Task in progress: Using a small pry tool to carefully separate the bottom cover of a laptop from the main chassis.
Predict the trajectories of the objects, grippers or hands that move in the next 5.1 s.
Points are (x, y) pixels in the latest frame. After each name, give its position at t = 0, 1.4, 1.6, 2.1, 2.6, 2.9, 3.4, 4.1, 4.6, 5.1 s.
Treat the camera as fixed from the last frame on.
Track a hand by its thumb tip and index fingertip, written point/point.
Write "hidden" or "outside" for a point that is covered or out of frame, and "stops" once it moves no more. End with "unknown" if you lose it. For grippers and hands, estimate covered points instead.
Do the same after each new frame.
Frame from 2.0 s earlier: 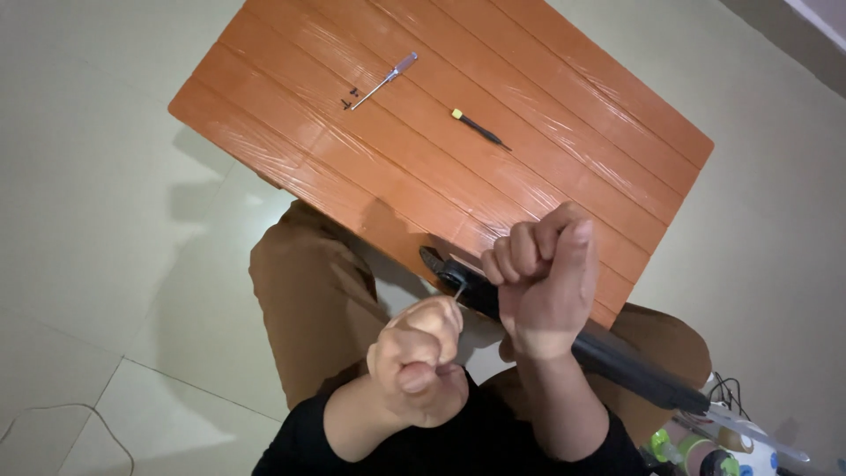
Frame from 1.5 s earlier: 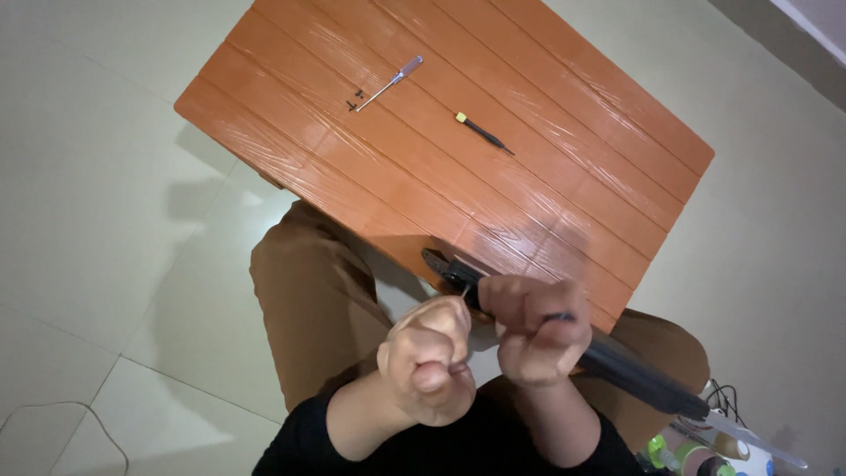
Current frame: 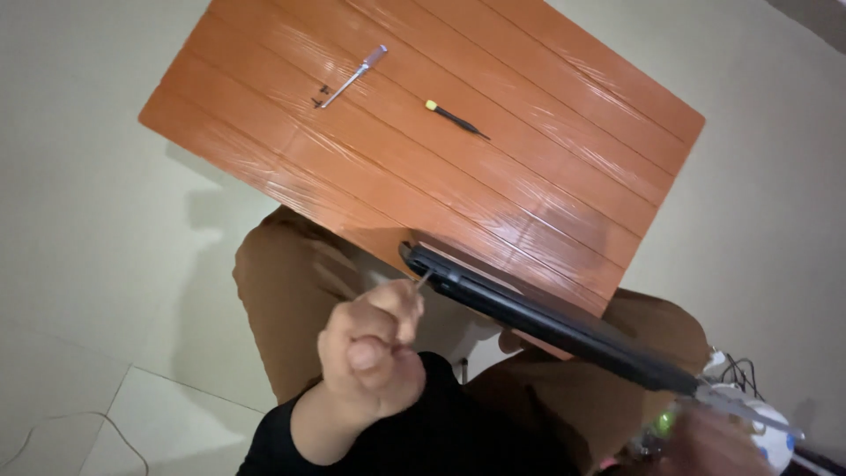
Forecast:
black ASUS laptop: (545, 321) (545, 321) (545, 321) (545, 321) (556, 325) (547, 320) (544, 324) (572, 358) (494, 335) (389, 331)
black precision screwdriver with blue cap: hidden (589, 204) (507, 217) stops
screwdriver with clear purple handle: (420, 282) (465, 286) (468, 284) (467, 282) (446, 292) (424, 286) (427, 307) (433, 341) (435, 333) hidden
left hand: (364, 351)/(390, 342) (403, 320)/(400, 304) (408, 314)/(407, 303) (413, 309)/(414, 297) (359, 278)/(386, 299) (321, 262)/(355, 284) (448, 322)/(452, 325) (461, 384)/(445, 320) (411, 283)/(393, 239) (408, 290)/(388, 253)
right hand: (672, 441)/(676, 419) (586, 203)/(603, 170) (609, 212)/(623, 179) (706, 391)/(730, 383) (626, 367)/(646, 334) (623, 364)/(645, 333) (609, 365)/(710, 320) (413, 341)/(402, 258) (412, 350)/(393, 311) (493, 311)/(433, 267)

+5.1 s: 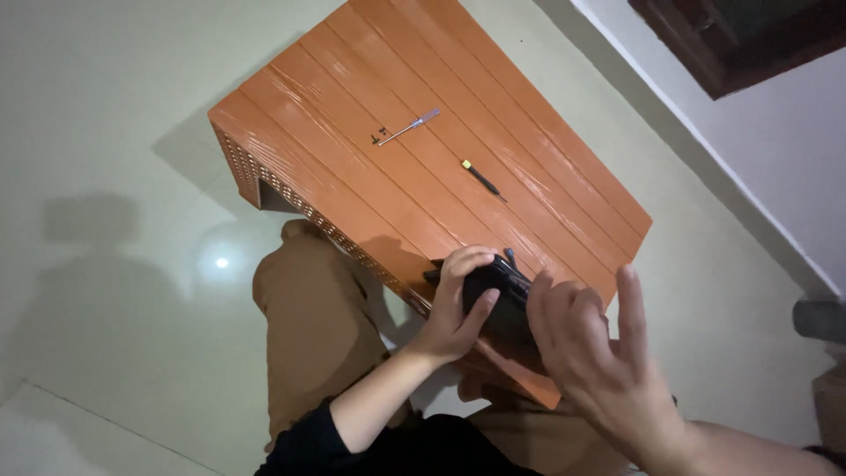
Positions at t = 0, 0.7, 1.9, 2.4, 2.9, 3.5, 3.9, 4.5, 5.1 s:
black ASUS laptop: (516, 311) (512, 311) (563, 332) (588, 295) (557, 272) (559, 292) (552, 296) (593, 332) (584, 330)
screwdriver with clear purple handle: hidden hidden (538, 258) (548, 242) (573, 246) (564, 230) (658, 343) outside (755, 466)
left hand: (496, 293)/(493, 258) (498, 291)/(490, 260) (496, 294)/(491, 268) (495, 290)/(507, 269) (494, 293)/(507, 272) (498, 289)/(509, 265) (493, 290)/(499, 267) (492, 288)/(500, 263) (523, 289)/(530, 267)
right hand: (613, 299)/(564, 265) (589, 289)/(570, 279) (539, 261)/(556, 265) (540, 262)/(549, 265) (571, 274)/(559, 270) (557, 254)/(559, 249) (625, 297)/(597, 282) (754, 473)/outside (715, 461)/(719, 449)

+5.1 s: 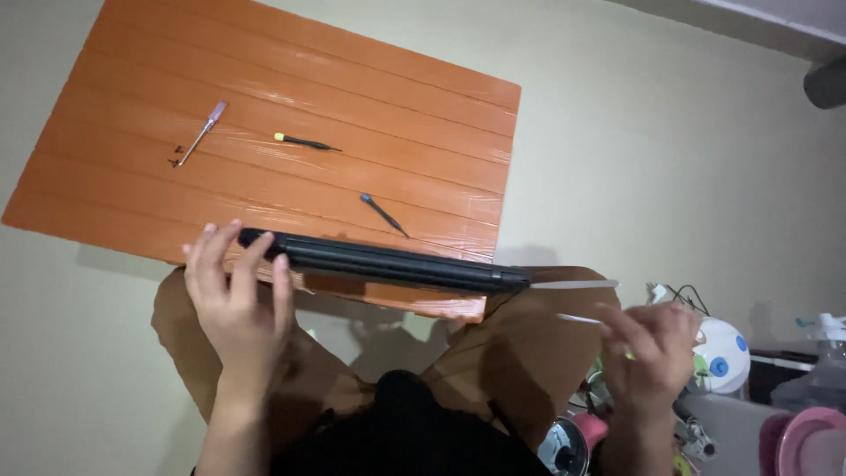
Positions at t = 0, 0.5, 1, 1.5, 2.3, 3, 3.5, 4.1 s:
black ASUS laptop: (383, 264) (361, 253) (363, 242) (362, 242) (361, 248) (358, 245) (358, 247) (365, 247)
screwdriver with clear purple handle: (598, 321) (536, 278) (467, 222) (423, 186) (415, 171) stops
flat metal pry tool: (574, 284) (574, 284) (574, 284) (574, 284) (526, 278) (521, 275) (522, 285) (523, 275)
left hand: (289, 260)/(275, 237) (459, 282)/(463, 241) (457, 277)/(463, 241) (455, 279)/(462, 241) (450, 285)/(463, 253) (445, 281)/(464, 261) (444, 287)/(464, 262) (447, 286)/(467, 255)
right hand: (607, 317)/(606, 304) (571, 287)/(543, 263) (584, 247)/(574, 236) (430, 190)/(426, 181) (556, 283)/(534, 275) (544, 298)/(529, 285) (530, 301)/(540, 322) (565, 294)/(538, 276)

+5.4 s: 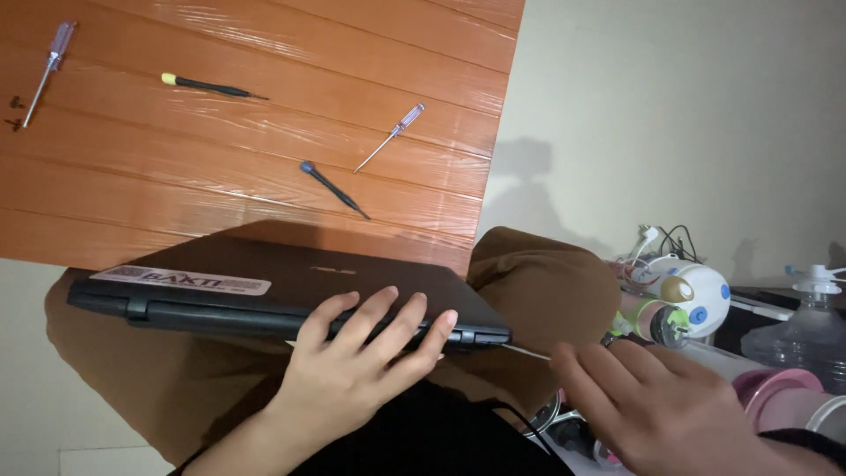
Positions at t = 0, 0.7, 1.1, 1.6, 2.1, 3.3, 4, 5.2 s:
flat metal pry tool: (534, 353) (528, 350) (514, 348) (514, 345) (514, 348) (500, 341) stops
right hand: (580, 388)/(564, 345) (592, 385)/(567, 345) (561, 383)/(540, 347) (537, 353)/(550, 377) (535, 352)/(547, 371) (533, 347)/(533, 324) (534, 324)/(522, 317) (539, 329)/(530, 325)

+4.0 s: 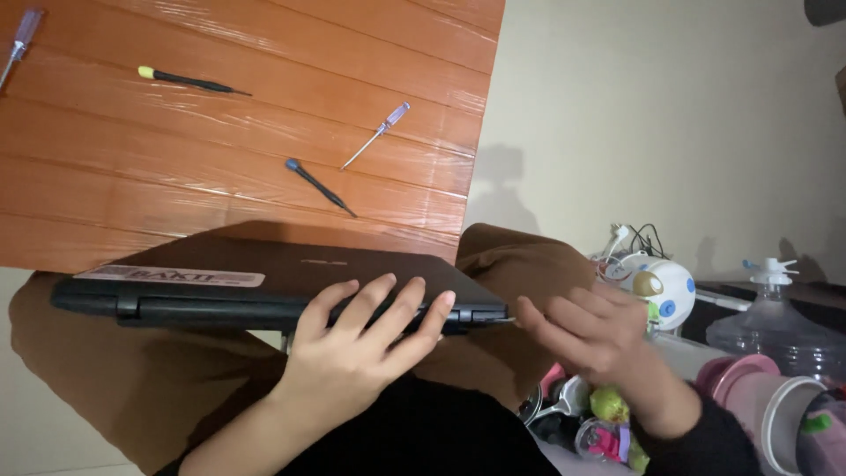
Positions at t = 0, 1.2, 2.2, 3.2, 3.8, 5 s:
flat metal pry tool: (508, 320) (506, 328) (500, 327) (503, 338) (502, 335) (516, 331)
left hand: (419, 318)/(440, 292) (420, 315)/(446, 296) (423, 315)/(445, 298) (420, 319)/(443, 299) (418, 327)/(442, 296) (430, 326)/(426, 323)
right hand: (530, 310)/(519, 303) (534, 315)/(526, 311) (533, 346)/(520, 315) (528, 348)/(528, 328) (532, 349)/(527, 327) (552, 340)/(533, 319)

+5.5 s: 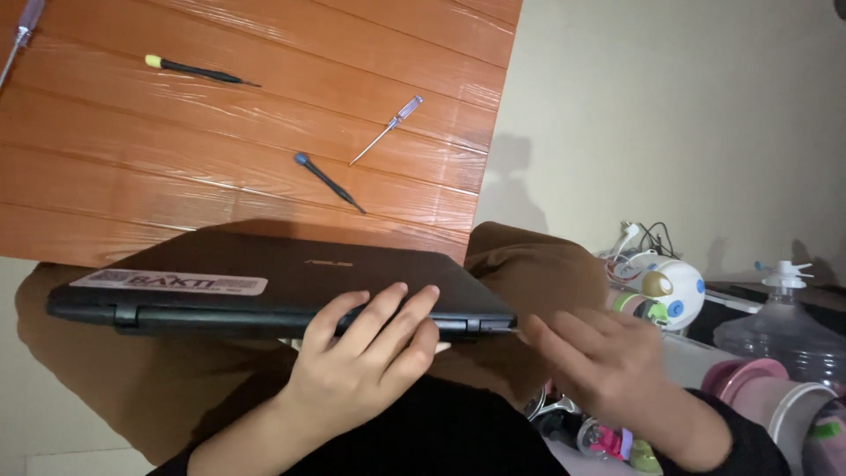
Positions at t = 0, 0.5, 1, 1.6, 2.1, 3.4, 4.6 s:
flat metal pry tool: (514, 331) (504, 331) (504, 332) (505, 342) (508, 349) (503, 341) (498, 334)
right hand: (551, 344)/(530, 320) (541, 344)/(528, 322) (546, 322)/(528, 314) (555, 352)/(528, 323) (552, 364)/(536, 340) (548, 340)/(526, 324) (521, 341)/(532, 324)

